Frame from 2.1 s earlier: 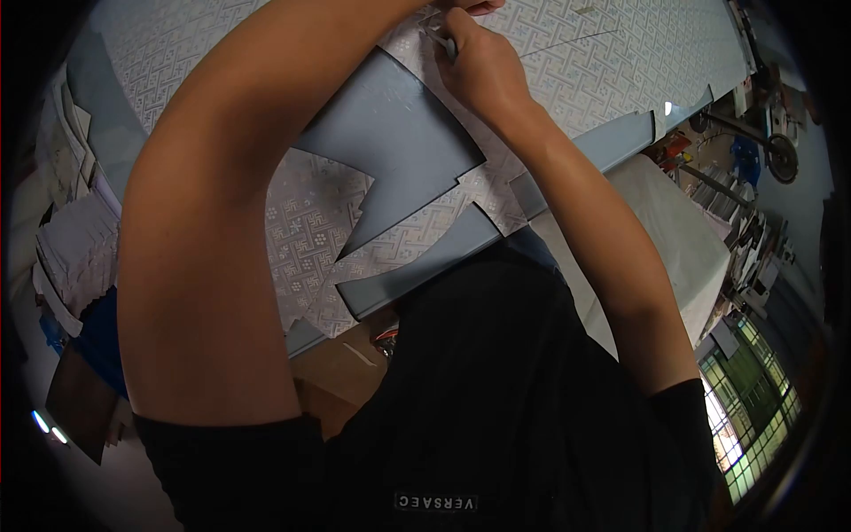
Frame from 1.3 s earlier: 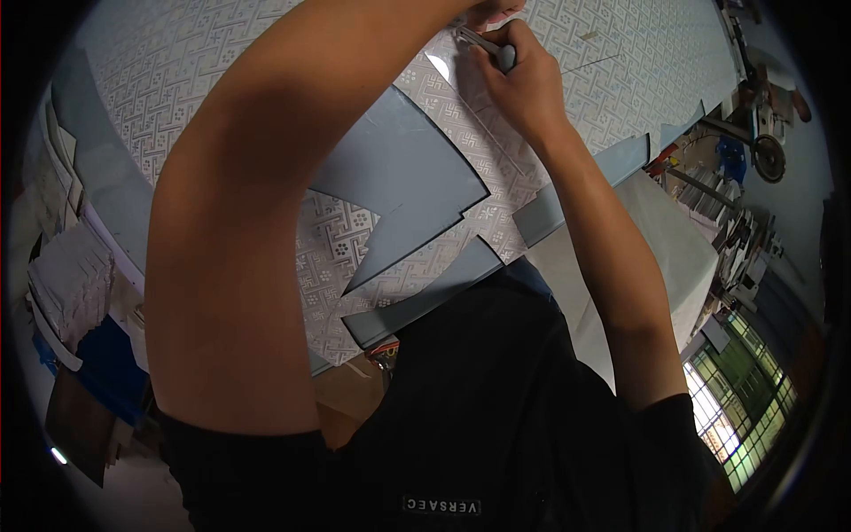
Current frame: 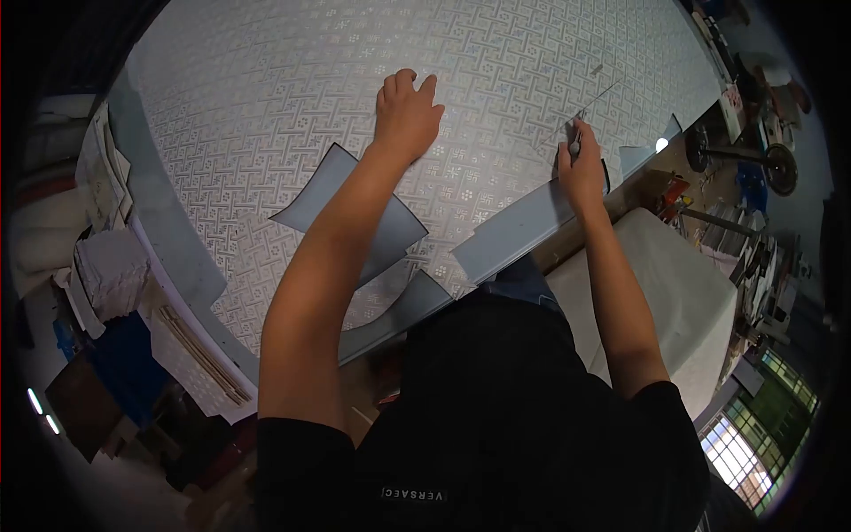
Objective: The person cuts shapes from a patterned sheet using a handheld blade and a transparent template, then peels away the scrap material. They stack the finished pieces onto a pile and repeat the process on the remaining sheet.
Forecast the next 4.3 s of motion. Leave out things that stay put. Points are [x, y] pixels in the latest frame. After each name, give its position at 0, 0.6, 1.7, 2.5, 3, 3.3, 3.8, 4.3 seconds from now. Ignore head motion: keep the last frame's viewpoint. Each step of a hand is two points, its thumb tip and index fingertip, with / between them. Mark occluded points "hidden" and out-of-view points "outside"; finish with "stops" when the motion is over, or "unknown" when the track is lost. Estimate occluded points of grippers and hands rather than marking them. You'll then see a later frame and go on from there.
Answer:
grey handheld blade: [574, 138] [614, 103] [632, 66] [626, 48] [547, 45] [543, 44] [636, 68] [655, 78]
transparent template: [600, 96] [600, 96] [600, 96] [600, 96] [600, 96] [600, 96] [600, 96] [626, 45]
cut patterned fabric piece: [463, 130] [463, 130] [463, 111] [479, 126] [478, 129] [478, 129] [485, 119] [479, 87]
left hand: [437, 107]/[432, 79] [472, 89]/[436, 70] [464, 85]/[447, 93] [521, 59]/[514, 65] [518, 60]/[511, 63] [519, 62]/[512, 67] [516, 57]/[507, 64] [461, 48]/[441, 48]
right hand: [561, 146]/[573, 123] [617, 116]/[610, 96] [633, 78]/[627, 56] [625, 56]/[617, 42] [544, 50]/[534, 40] [541, 49]/[530, 39] [633, 78]/[630, 65] [650, 90]/[649, 70]

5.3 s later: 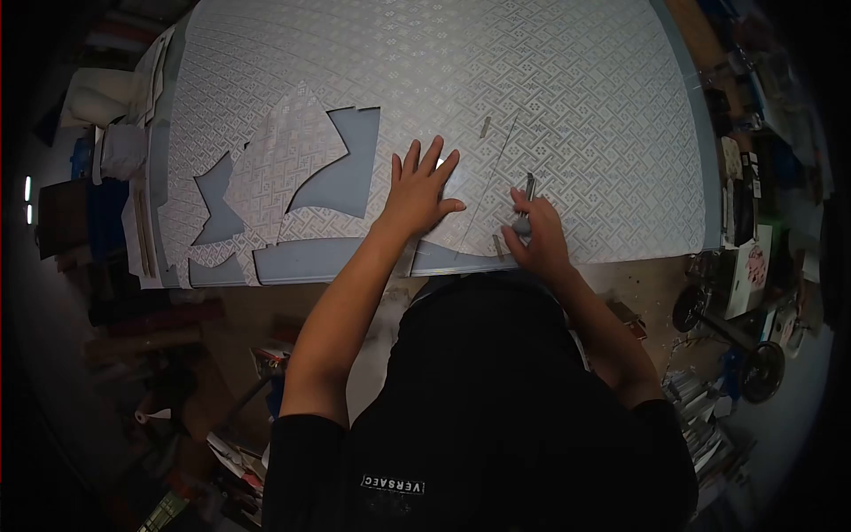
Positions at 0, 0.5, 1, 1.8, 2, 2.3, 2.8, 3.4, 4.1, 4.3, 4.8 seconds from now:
grey handheld blade: [525, 209] [486, 136] [522, 149] [569, 190] stops
transparent template: [497, 166] [492, 148] [481, 158] stops
left hand: [461, 209]/[456, 153] [512, 265]/[509, 217] [417, 224]/[407, 192] [418, 217]/[401, 187] [423, 220]/[401, 185] [432, 223]/[409, 184] stops
right hand: [509, 230]/[518, 192] [478, 160]/[480, 137] [499, 170]/[512, 147] [544, 215]/[559, 189] [541, 215]/[558, 188] [542, 218]/[560, 188] [541, 217]/[559, 189] [542, 218]/[559, 188] [543, 216]/[561, 175] [542, 218]/[559, 183] [543, 215]/[560, 189]

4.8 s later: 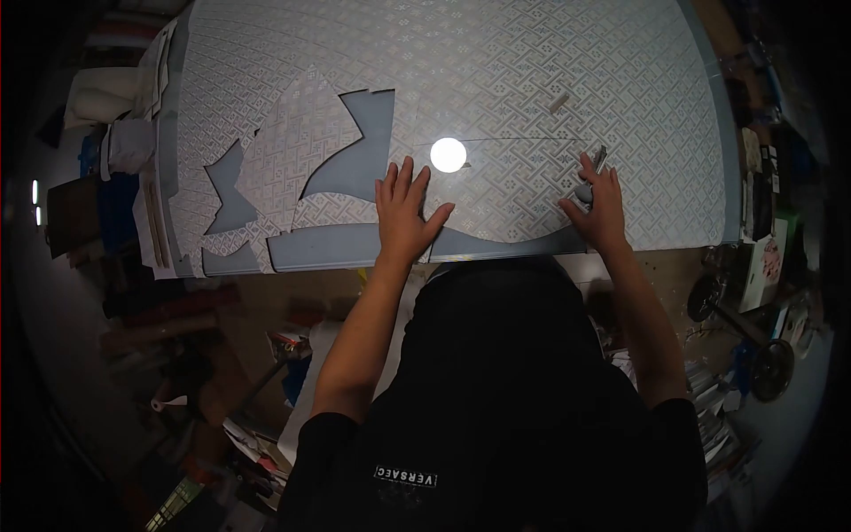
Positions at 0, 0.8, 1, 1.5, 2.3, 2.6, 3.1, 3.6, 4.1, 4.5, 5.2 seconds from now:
grey handheld blade: [592, 177] [591, 175] [591, 175] [631, 206] [596, 219] [596, 218] [591, 218] [580, 224] [619, 209] [622, 204] [616, 203]
left hand: [449, 207]/[426, 170] [450, 208]/[429, 169] [451, 209]/[430, 172] [450, 208]/[427, 171] [567, 193]/[569, 133] [565, 191]/[567, 130] [567, 191]/[569, 122] unknown
right hand: [565, 202]/[582, 175] [564, 203]/[581, 173] [564, 203]/[582, 170] [609, 204]/[620, 190] [589, 220]/[598, 218] [588, 218]/[597, 216] [581, 218]/[591, 218] [574, 220]/[583, 219] [613, 207]/[623, 204] stops

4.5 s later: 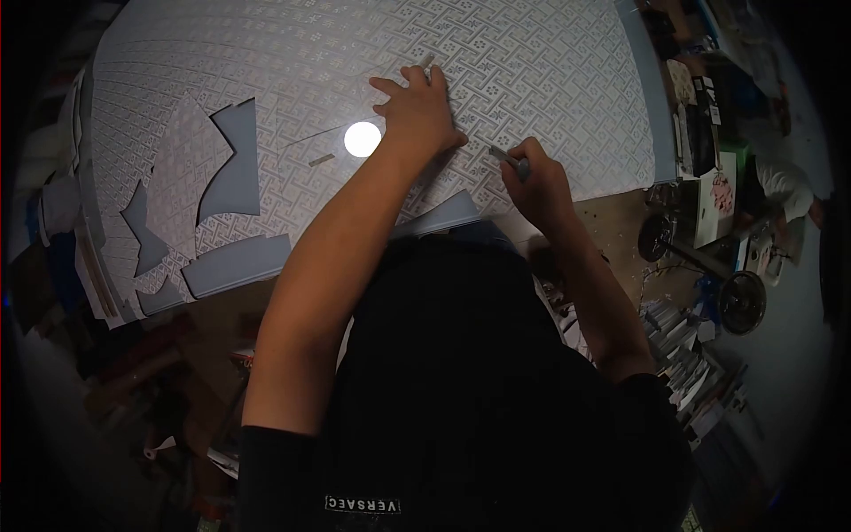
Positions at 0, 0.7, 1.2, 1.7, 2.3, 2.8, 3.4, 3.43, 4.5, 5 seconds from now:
grey handheld blade: [511, 161] [504, 160] [454, 46] [448, 40] [435, 21] [389, 44] [360, 58] [354, 60] [287, 69] [281, 67]
left hand: [460, 138]/[429, 68] [458, 139]/[432, 66] [458, 137]/[429, 67] [455, 137]/[426, 66] [453, 139]/[418, 67] [401, 112]/[371, 91] [377, 110]/[306, 97] stops
right hand: [503, 166]/[516, 155] [499, 166]/[511, 157] [449, 51]/[457, 38] [442, 46]/[452, 36] [440, 30]/[436, 20] [397, 52]/[389, 43] [361, 67]/[356, 56] [356, 68]/[352, 57] [288, 78]/[285, 68] [281, 51]/[275, 47]

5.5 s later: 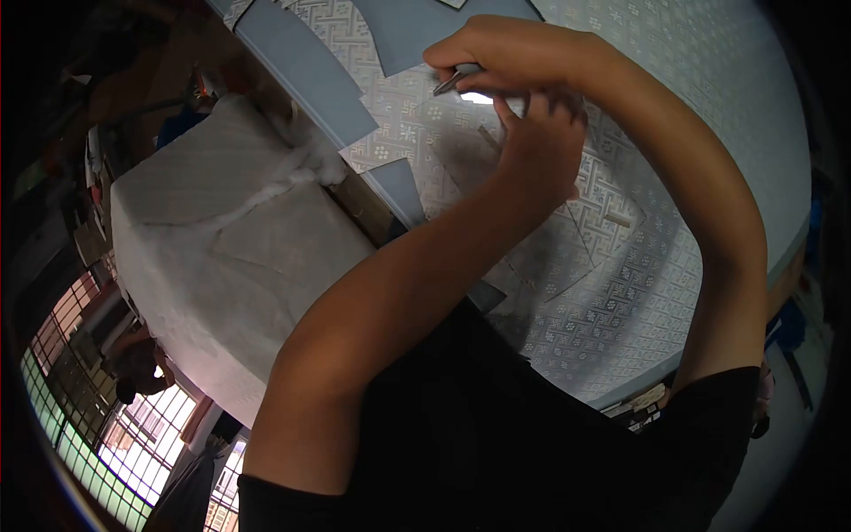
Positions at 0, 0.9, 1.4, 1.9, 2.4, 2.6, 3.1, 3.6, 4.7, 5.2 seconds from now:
grey handheld blade: [456, 78] [441, 130] [436, 137] [439, 140] [686, 100] [691, 237] [556, 332] [554, 333] [546, 315] [538, 311]
left hand: [567, 193]/[566, 106] [568, 193]/[564, 134] [566, 193]/[563, 135] [568, 200]/[558, 151] [567, 198]/[562, 154] [541, 222]/[554, 192] [522, 247]/[556, 178] [523, 245]/[557, 177] [524, 241]/[557, 177] [520, 225]/[549, 162]
right hand: [461, 91]/[458, 77] [445, 140]/[434, 128] [444, 131]/[446, 127] [444, 146]/[442, 133] [671, 95]/[681, 95] [682, 237]/[688, 242] [551, 334]/[557, 331] [551, 335]/[559, 333] [537, 315]/[546, 312] [533, 312]/[543, 312]

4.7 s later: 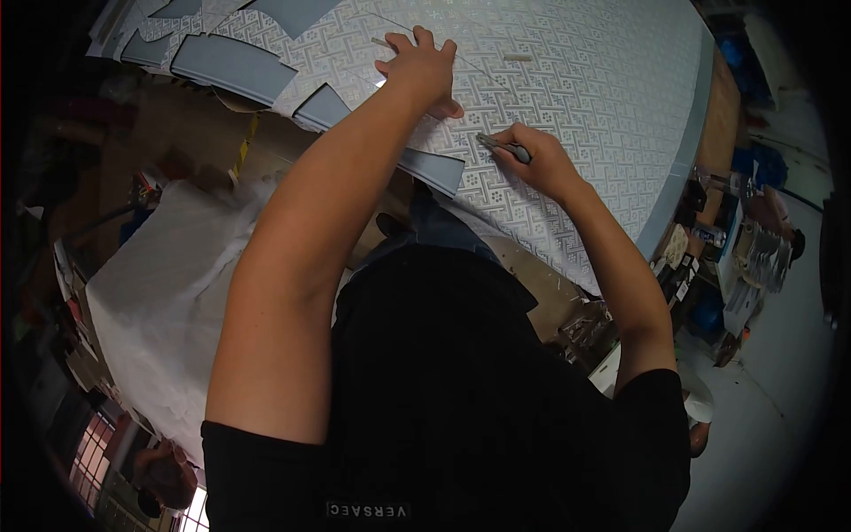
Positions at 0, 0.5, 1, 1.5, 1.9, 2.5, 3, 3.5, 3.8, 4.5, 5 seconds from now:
grey handheld blade: [505, 148] [495, 146] [490, 147] [447, 121] [395, 90] [352, 63] [353, 60] [344, 56] [343, 55] [332, 50] [377, 73]
left hand: [451, 108]/[444, 46] [440, 99]/[434, 42] [439, 99]/[427, 36] [410, 87]/[423, 32] [384, 68]/[390, 19] [359, 51]/[394, 17] [351, 47]/[388, 19] [355, 31]/[394, 18] [353, 33]/[397, 18] [352, 33]/[402, 16] [340, 48]/[389, 14]
right hand: [498, 153]/[503, 145] [492, 152]/[500, 143] [490, 150]/[496, 141] [448, 125]/[453, 116] [395, 93]/[397, 85] [356, 74]/[354, 58] [351, 69]/[355, 55] [344, 63]/[346, 50] [343, 62]/[346, 49] [331, 58]/[330, 43] [363, 78]/[368, 67]

